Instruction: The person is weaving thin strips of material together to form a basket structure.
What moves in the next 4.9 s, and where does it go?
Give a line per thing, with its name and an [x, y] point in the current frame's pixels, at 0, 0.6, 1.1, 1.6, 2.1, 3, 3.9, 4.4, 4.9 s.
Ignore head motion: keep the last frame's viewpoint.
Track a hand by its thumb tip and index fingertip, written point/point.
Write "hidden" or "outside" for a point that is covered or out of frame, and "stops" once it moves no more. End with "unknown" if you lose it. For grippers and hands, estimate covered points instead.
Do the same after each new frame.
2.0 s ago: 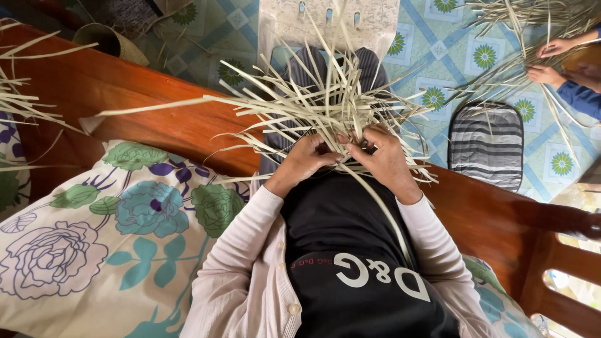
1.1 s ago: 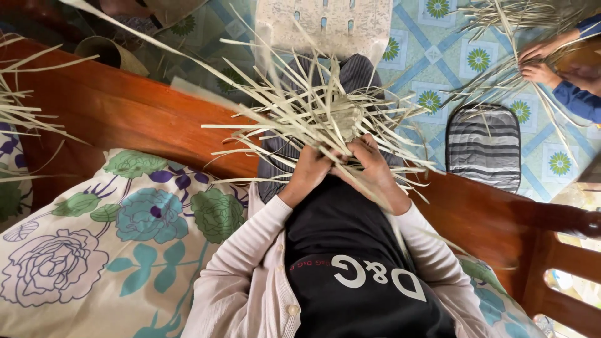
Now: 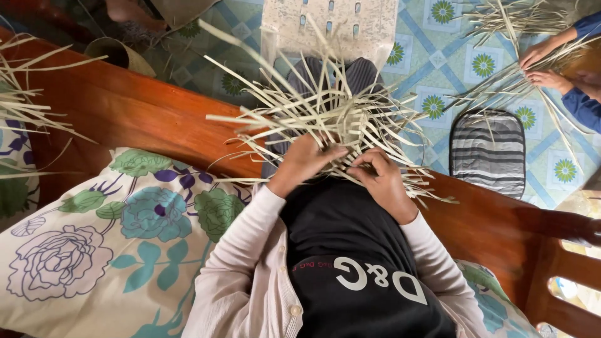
left hand: [345, 152]/[338, 153] [294, 38]/[301, 22] [341, 169]/[341, 159] [344, 158]/[340, 157] [341, 163]/[340, 145] [350, 159]/[336, 131] [338, 140]/[328, 163] [333, 161]/[341, 156] [335, 158]/[340, 159]
right hand: [347, 168]/[355, 161] [354, 168]/[351, 165] [348, 172]/[358, 151] [351, 142]/[357, 140] [339, 124]/[345, 126] [352, 165]/[375, 165] [357, 148]/[356, 139] [361, 147]/[372, 144] [427, 121]/[401, 115]

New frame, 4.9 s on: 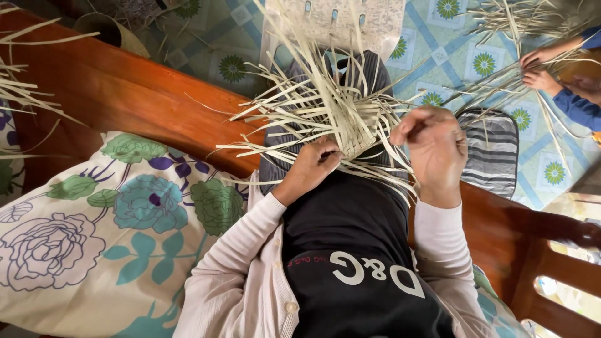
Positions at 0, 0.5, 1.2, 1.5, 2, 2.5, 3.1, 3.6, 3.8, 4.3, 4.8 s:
partly woven straw basket: [349, 124] [350, 124] [348, 123] [349, 121] [352, 126] [356, 129] [357, 127] [349, 130] [350, 131] [349, 122] [335, 118]
left hand: [340, 153]/[344, 153] [346, 147]/[341, 157] [356, 140]/[345, 159] [352, 143]/[334, 163] [363, 146]/[341, 157] [355, 145]/[332, 163] [357, 127]/[350, 140] [221, 51]/[222, 65] [208, 62]/[165, 61] [356, 155]/[329, 162] [325, 133]/[303, 144]
right hand: [440, 119]/[414, 112] [380, 137]/[373, 126] [355, 172]/[358, 134] [331, 181]/[356, 140] [372, 164]/[376, 151] [404, 157]/[440, 116] [356, 164]/[356, 148] [360, 167]/[358, 151] [362, 165]/[359, 150] [361, 158]/[361, 150] [334, 151]/[339, 149]

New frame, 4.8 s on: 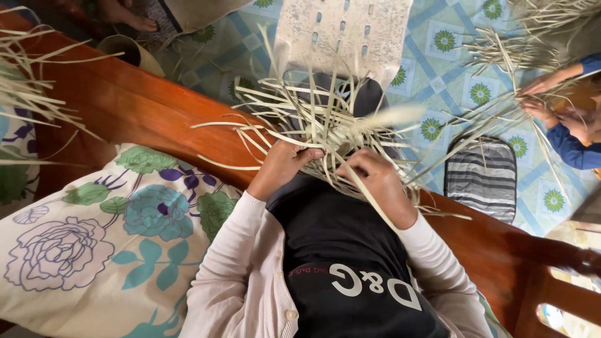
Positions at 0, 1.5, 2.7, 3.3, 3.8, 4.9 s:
partly woven straw basket: [338, 136] [327, 141] [325, 143] [324, 142] [327, 144] [335, 140]
left hand: [328, 149]/[308, 160] [312, 144]/[307, 170] [321, 166]/[314, 172] [268, 154]/[269, 139] [314, 142]/[320, 134] [331, 162]/[331, 160]
right hand: [336, 167]/[342, 165] [333, 164]/[333, 165] [289, 198]/[289, 193] [328, 169]/[327, 155] [331, 174]/[330, 166] [339, 174]/[354, 164]

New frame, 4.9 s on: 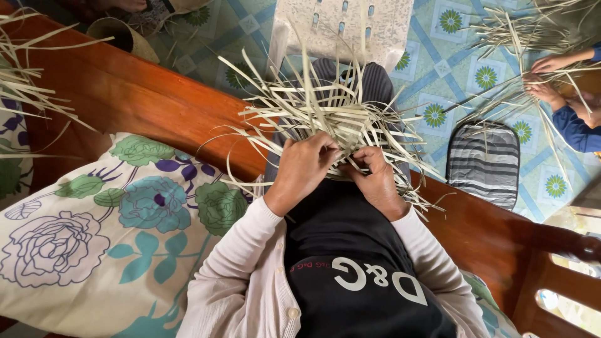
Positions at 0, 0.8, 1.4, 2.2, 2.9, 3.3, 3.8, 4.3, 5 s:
left hand: [336, 153]/[336, 150] [202, 139]/[212, 137] [331, 161]/[325, 167] [329, 159]/[330, 156] [326, 162]/[329, 159] [329, 165]/[328, 158] [328, 165]/[326, 163] stops
right hand: [344, 165]/[360, 155] [348, 154]/[338, 146] [355, 157]/[341, 152] [359, 154]/[349, 154] [367, 156]/[350, 157] [383, 157]/[370, 157] [374, 152]/[369, 142] [372, 144]/[375, 127] [378, 142]/[377, 139]

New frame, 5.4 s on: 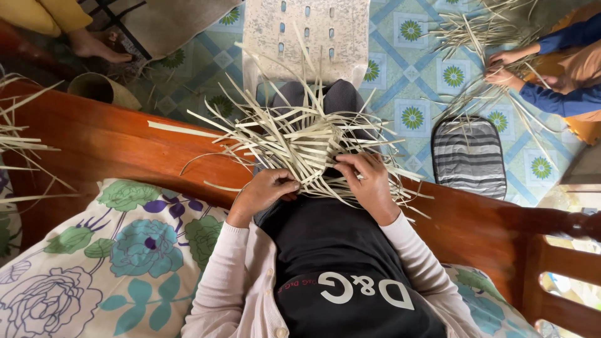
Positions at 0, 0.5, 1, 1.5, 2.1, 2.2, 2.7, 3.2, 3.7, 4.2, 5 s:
left hand: [300, 188]/[300, 186] [301, 190]/[300, 189] [302, 184]/[301, 181] [301, 179]/[303, 173] [301, 171]/[304, 169] [308, 178]/[305, 168] [302, 169]/[306, 169] [303, 170]/[307, 166] [306, 174]/[310, 167] [304, 172]/[309, 165] [310, 174]/[311, 167]
right hand: [337, 162]/[335, 155] [332, 170]/[326, 159] [337, 162]/[336, 148] [329, 168]/[324, 161] [307, 158]/[307, 156] [307, 157]/[309, 154] [299, 161]/[305, 157] [315, 180]/[309, 177] [307, 161]/[304, 161] [315, 168]/[315, 167] [315, 164]/[310, 166]

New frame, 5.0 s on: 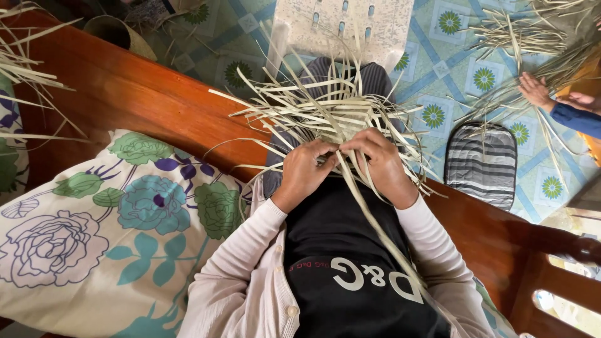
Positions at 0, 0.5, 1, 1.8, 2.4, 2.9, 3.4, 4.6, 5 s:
left hand: [338, 157]/[339, 150] [338, 152]/[334, 147] [342, 151]/[344, 147] [337, 152]/[339, 145] [342, 153]/[339, 147] [350, 153]/[349, 145] [349, 146]/[342, 140] [351, 150]/[346, 143] [354, 143]/[346, 149]
right hand: [346, 148]/[341, 149] [356, 155]/[346, 156] [352, 146]/[352, 143] [359, 156]/[348, 158] [343, 147]/[350, 140] [351, 151]/[354, 138] [342, 176]/[351, 154] [521, 231]/[501, 202] [345, 174]/[352, 158]

